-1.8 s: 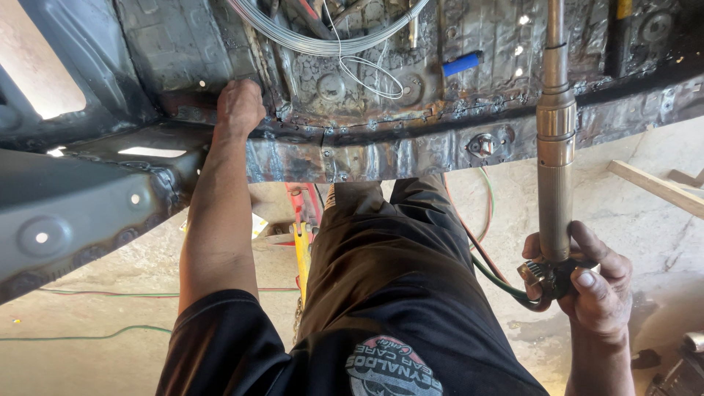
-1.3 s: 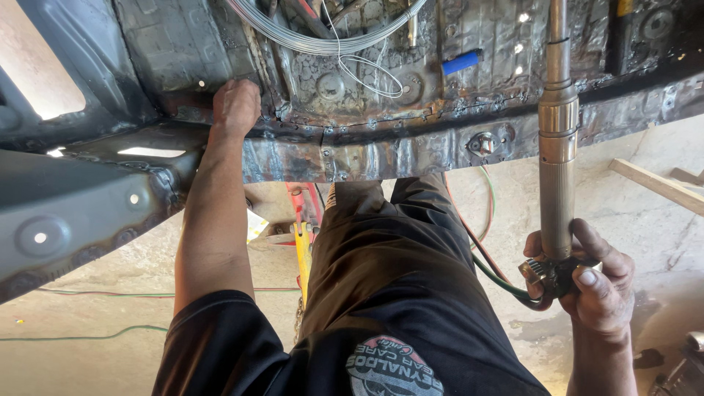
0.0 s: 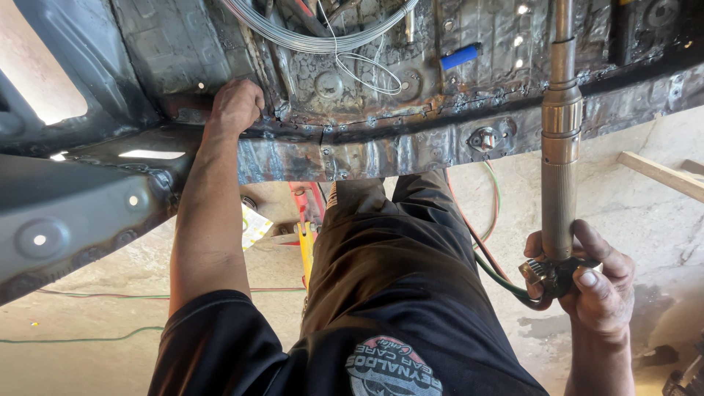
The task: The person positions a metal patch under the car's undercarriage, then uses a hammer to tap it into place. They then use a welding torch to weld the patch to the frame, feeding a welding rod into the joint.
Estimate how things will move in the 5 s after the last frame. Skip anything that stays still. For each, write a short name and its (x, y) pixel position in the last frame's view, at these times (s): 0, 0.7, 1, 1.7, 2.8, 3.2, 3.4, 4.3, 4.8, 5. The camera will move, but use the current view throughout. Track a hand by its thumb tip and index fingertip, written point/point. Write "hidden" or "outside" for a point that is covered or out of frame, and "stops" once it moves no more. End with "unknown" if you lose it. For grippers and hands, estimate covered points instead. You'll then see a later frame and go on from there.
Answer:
brass gas welding torch: (561, 141) (554, 137) (551, 135) (551, 136) (549, 134) (544, 133) stops
right hand: (587, 274)/(586, 223) (584, 270)/(580, 224) (579, 268)/(577, 222) (580, 267)/(577, 223) (579, 263)/(574, 218) (576, 263)/(571, 220) (578, 263)/(573, 221) (575, 263)/(574, 220) stops

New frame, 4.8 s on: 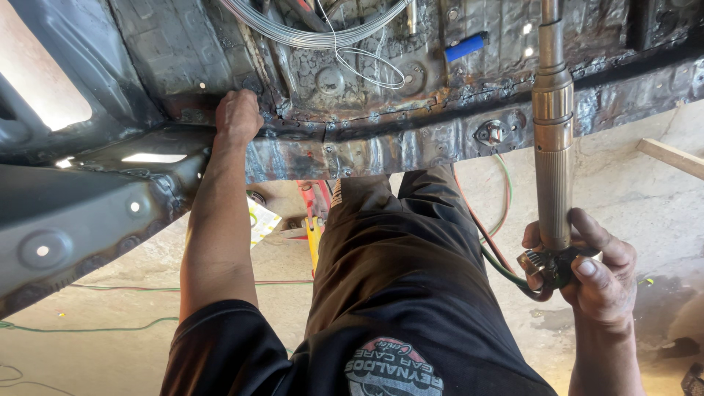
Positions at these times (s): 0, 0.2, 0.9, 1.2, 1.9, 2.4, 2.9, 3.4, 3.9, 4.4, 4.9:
brass gas welding torch: (552, 128) (549, 128) (543, 126) (542, 122) (541, 120) (541, 119) (537, 122) (535, 121) (534, 119) (534, 119) (535, 102)
left hand: (255, 111)/(255, 107) (258, 117)/(255, 109) (255, 117)/(254, 110) (254, 115)/(255, 110) (257, 118)/(255, 110) (248, 107)/(251, 106) (252, 112)/(254, 108) (255, 114)/(255, 109) (248, 110)/(253, 107) (252, 104)/(253, 104) (305, 116)/(307, 105)
right hand: (585, 262)/(580, 217) (581, 262)/(579, 217) (580, 258)/(576, 211) (580, 255)/(575, 212) (580, 250)/(575, 203) (582, 251)/(577, 207) (579, 253)/(573, 205) (577, 250)/(570, 208) (578, 248)/(570, 201) (578, 248)/(570, 199) (582, 236)/(575, 189)

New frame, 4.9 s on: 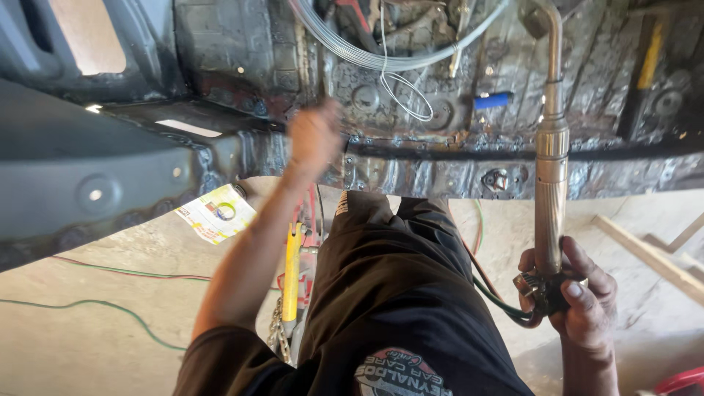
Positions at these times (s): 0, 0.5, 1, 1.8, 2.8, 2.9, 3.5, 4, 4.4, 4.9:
brass gas welding torch: (551, 163) (514, 148) (498, 148) (500, 145) (431, 148) (428, 146) (441, 137) (445, 133) stops
thin looped filler wire: (404, 92) (404, 92) (404, 92) (406, 89) (335, 212) (333, 212) (315, 174) (314, 169) (314, 169) (317, 176)
left hand: (330, 124)/(334, 115) (399, 188)/(401, 186) (392, 185)/(394, 183) (416, 89)/(397, 89) (338, 199)/(354, 203) (333, 201)/(350, 202) (314, 153)/(317, 161) (313, 147)/(320, 154) (312, 148)/(318, 154) (320, 157)/(322, 163)
right hand: (572, 286)/(572, 244) (558, 270)/(550, 224) (548, 267)/(537, 220) (571, 250)/(555, 210) (505, 227)/(488, 190) (507, 225)/(489, 188) (519, 219)/(501, 182) (525, 215)/(506, 179) (524, 215)/(505, 178) (523, 210)/(504, 173)

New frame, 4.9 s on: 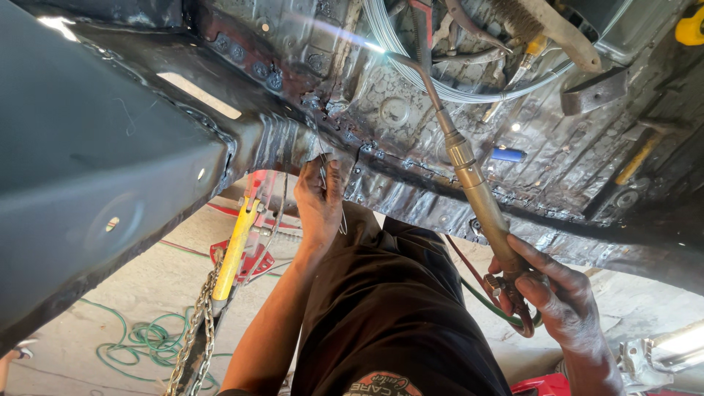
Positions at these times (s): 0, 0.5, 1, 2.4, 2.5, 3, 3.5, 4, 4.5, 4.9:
brass gas welding torch: (470, 177) (457, 183) (412, 188) (383, 178) stops
thin looped filler wire: (332, 187) (323, 186) (361, 213) (353, 184) stops
left hand: (334, 162)/(330, 165) (330, 172)/(329, 172) (368, 202)/(360, 195) (365, 179)/(369, 171) stops
right hand: (527, 282)/(516, 240) (516, 282)/(504, 242) (464, 271)/(454, 238) (422, 237)/(413, 211) stops

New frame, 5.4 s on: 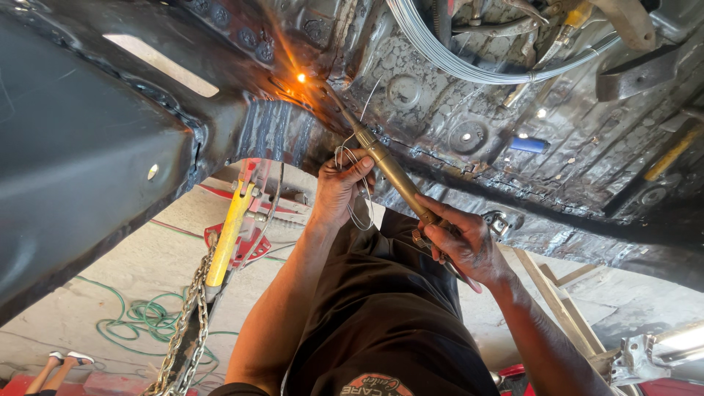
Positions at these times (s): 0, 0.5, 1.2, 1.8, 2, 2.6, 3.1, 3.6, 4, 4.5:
brass gas welding torch: (386, 164) (386, 163) (385, 163) (382, 163) (385, 165) (380, 161) (388, 172) (384, 178) (384, 172) (366, 168)
thin looped filler wire: (353, 168) (353, 168) (352, 168) (348, 169) (351, 170) (348, 169) (360, 185) (358, 190) (354, 182) (340, 181)
left hand: (367, 162)/(372, 155) (366, 161)/(372, 153) (365, 161)/(370, 153) (361, 162)/(366, 154) (363, 164)/(368, 156) (359, 159)/(364, 153) (370, 178)/(375, 173) (366, 181)/(373, 178) (364, 174)/(371, 172) (347, 171)/(354, 169)
right hand: (429, 230)/(420, 197) (429, 229)/(419, 196) (428, 228)/(420, 195) (430, 228)/(418, 197) (430, 231)/(421, 201) (421, 228)/(413, 194) (432, 245)/(425, 209) (424, 254)/(420, 215) (423, 246)/(417, 210) (405, 235)/(397, 199)

